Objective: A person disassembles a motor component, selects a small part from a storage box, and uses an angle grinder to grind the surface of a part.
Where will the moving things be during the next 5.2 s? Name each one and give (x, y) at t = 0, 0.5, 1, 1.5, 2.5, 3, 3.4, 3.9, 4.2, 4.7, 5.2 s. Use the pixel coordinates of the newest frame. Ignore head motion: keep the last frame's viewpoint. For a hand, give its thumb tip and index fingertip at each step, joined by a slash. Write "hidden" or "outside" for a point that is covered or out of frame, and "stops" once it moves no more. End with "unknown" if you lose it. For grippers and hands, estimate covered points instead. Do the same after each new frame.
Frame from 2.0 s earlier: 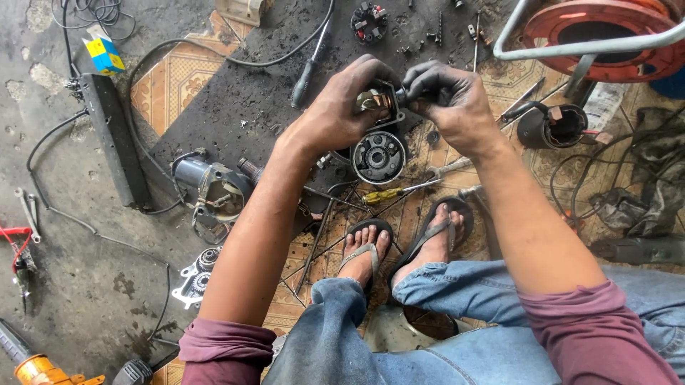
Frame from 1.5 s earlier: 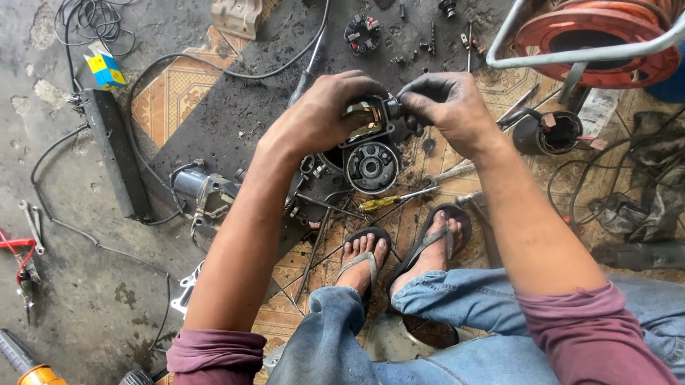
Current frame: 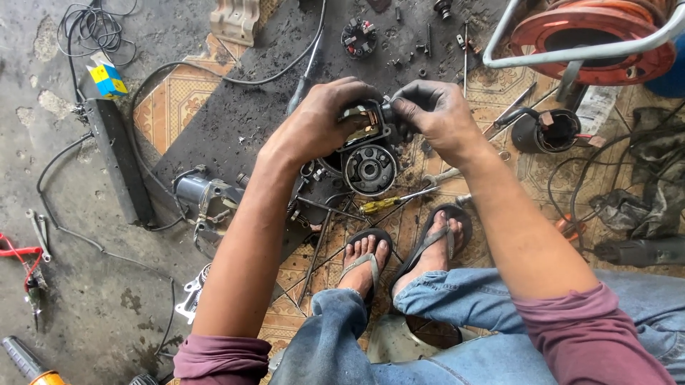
right hand: (392, 104)/(391, 104) (387, 108)/(389, 103) (385, 122)/(387, 105) (399, 96)/(394, 93) (381, 115)/(383, 105) (394, 116)/(387, 98) (397, 122)/(396, 89) (399, 101)/(394, 99) (396, 120)/(388, 98) (403, 104)/(390, 96) (389, 115)/(388, 109)

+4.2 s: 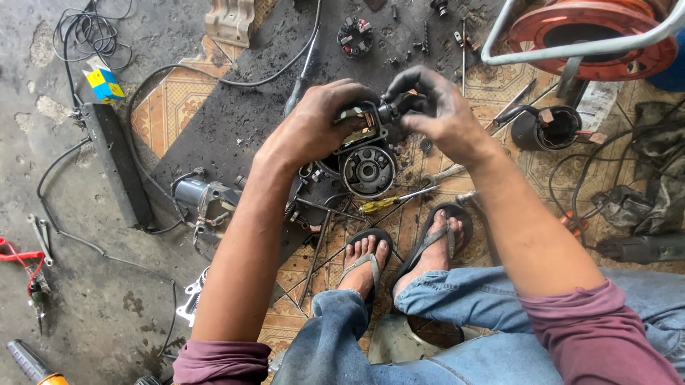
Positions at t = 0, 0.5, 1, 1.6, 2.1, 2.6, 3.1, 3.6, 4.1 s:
black starter motor housing: (364, 143) (366, 143) (364, 143) (365, 144) (364, 144) (364, 144) (362, 142) (361, 142) (306, 169)
left hand: (366, 127)/(379, 101) (363, 127)/(379, 98) (366, 127)/(380, 101) (365, 126)/(379, 101) (362, 126)/(378, 102) (364, 127)/(380, 102) (360, 128)/(375, 101) (361, 123)/(376, 100) (303, 151)/(314, 125)
right hand: (397, 119)/(389, 97) (405, 103)/(392, 95) (390, 113)/(389, 107) (398, 101)/(394, 107) (392, 122)/(390, 106) (396, 103)/(387, 103) (397, 120)/(391, 95) (410, 126)/(397, 111) (452, 144)/(453, 124)

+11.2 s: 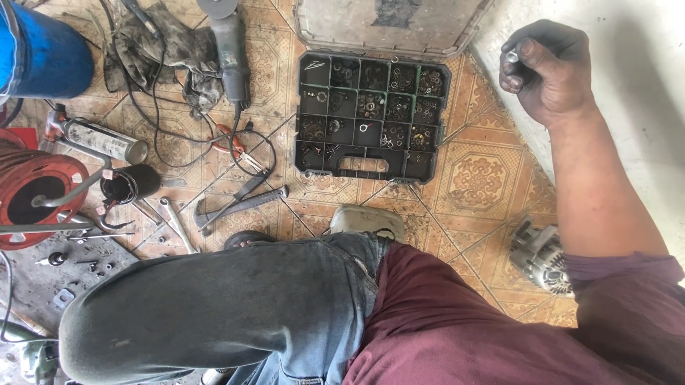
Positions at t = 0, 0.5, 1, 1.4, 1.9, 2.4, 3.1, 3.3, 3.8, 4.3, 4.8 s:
black starter motor housing: hidden (127, 305) (127, 305) (127, 305) (181, 330) (194, 323) (191, 322) (191, 320) (190, 319) (193, 318) (224, 280)
small silver nut: (512, 57) (303, 111) (55, 175) (117, 347) (118, 353) (124, 360) (123, 358) (122, 358) (137, 337) (137, 339) (122, 356)
right hand: (525, 47)/(515, 46) outside (91, 168)/(20, 160) (126, 343)/(108, 345) (128, 349)/(114, 356) (129, 354)/(117, 362) (124, 353)/(116, 360) (121, 358)/(117, 357) (123, 343)/(144, 328) (119, 343)/(141, 325) (122, 361)/(125, 355)

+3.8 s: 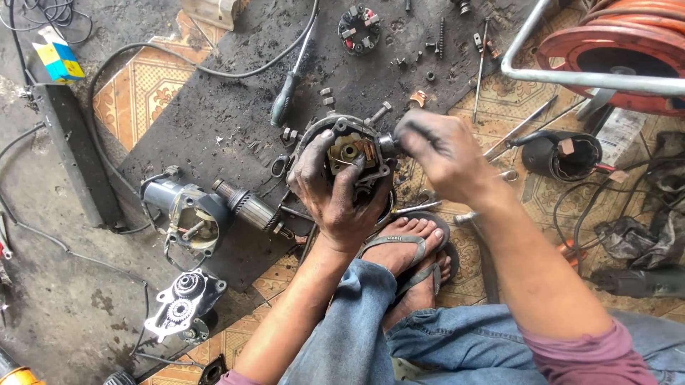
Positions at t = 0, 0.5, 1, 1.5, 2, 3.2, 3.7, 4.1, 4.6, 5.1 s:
left hand: (393, 167)/(364, 164) (394, 169)/(363, 164) (422, 220)/(413, 212) (379, 157)/(357, 155) (389, 157)/(359, 166) (426, 221)/(417, 218) (392, 159)/(360, 169) stops
right hand: (404, 128)/(401, 148) (406, 124)/(418, 160) (395, 146)/(383, 127) (392, 144)/(380, 143) (401, 149)/(383, 142) (410, 137)/(402, 163) (407, 135)/(403, 162) (407, 135)/(392, 153) (402, 130)/(408, 163) (399, 135)/(391, 156)

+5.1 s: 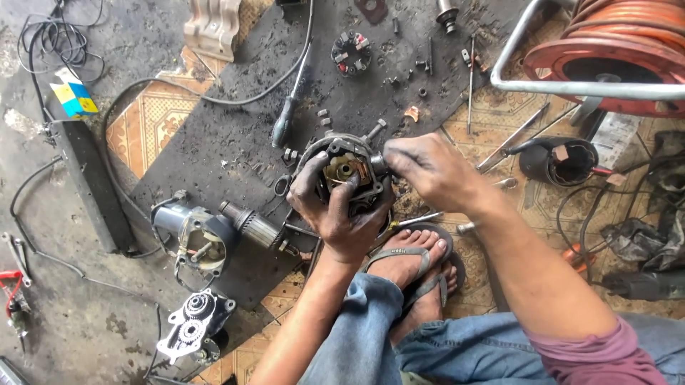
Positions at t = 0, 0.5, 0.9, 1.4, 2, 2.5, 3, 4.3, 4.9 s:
left hand: (388, 175)/(359, 183) (387, 175)/(360, 184) (384, 183)/(357, 185) (383, 185)/(358, 185) (385, 185)/(359, 183) (387, 185)/(359, 183) (388, 185)/(362, 182) (369, 201)/(355, 188) (380, 197)/(363, 180)
right hand: (394, 151)/(388, 171) (387, 149)/(395, 175) (391, 165)/(391, 174) (390, 176)/(386, 173) (391, 167)/(399, 184) (392, 166)/(402, 184) (394, 169)/(398, 177) (497, 217)/(481, 205) (484, 195)/(482, 189)

